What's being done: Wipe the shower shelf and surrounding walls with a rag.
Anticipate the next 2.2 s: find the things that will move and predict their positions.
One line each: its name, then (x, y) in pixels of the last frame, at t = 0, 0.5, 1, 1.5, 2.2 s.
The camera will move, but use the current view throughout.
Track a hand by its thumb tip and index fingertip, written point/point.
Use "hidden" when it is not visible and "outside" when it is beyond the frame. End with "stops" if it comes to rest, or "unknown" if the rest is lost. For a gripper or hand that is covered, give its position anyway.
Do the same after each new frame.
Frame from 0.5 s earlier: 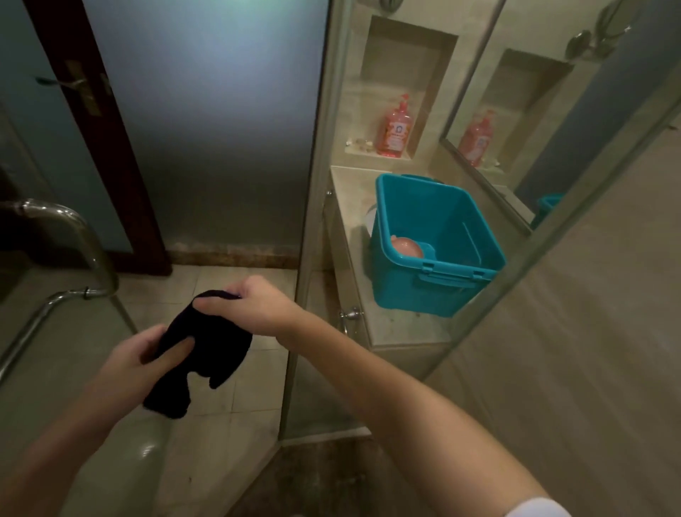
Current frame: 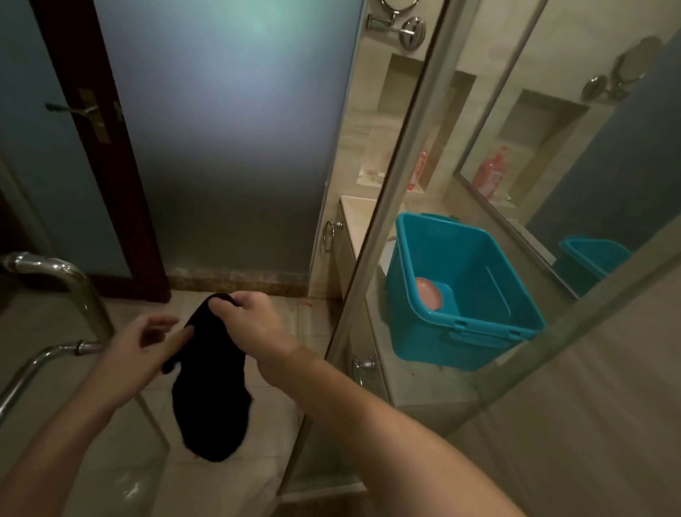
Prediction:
dark rag: (211, 382) (207, 312) (242, 228) (245, 215) (347, 186)
left hand: (192, 329)/(184, 322) (185, 260)/(218, 304) (238, 212)/(247, 215) (242, 201)/(239, 208) (345, 179)/(346, 179)
right hand: (215, 303)/(207, 314) (238, 265)/(226, 267) (259, 210)/(252, 213) (260, 200)/(269, 204) (360, 185)/(360, 184)

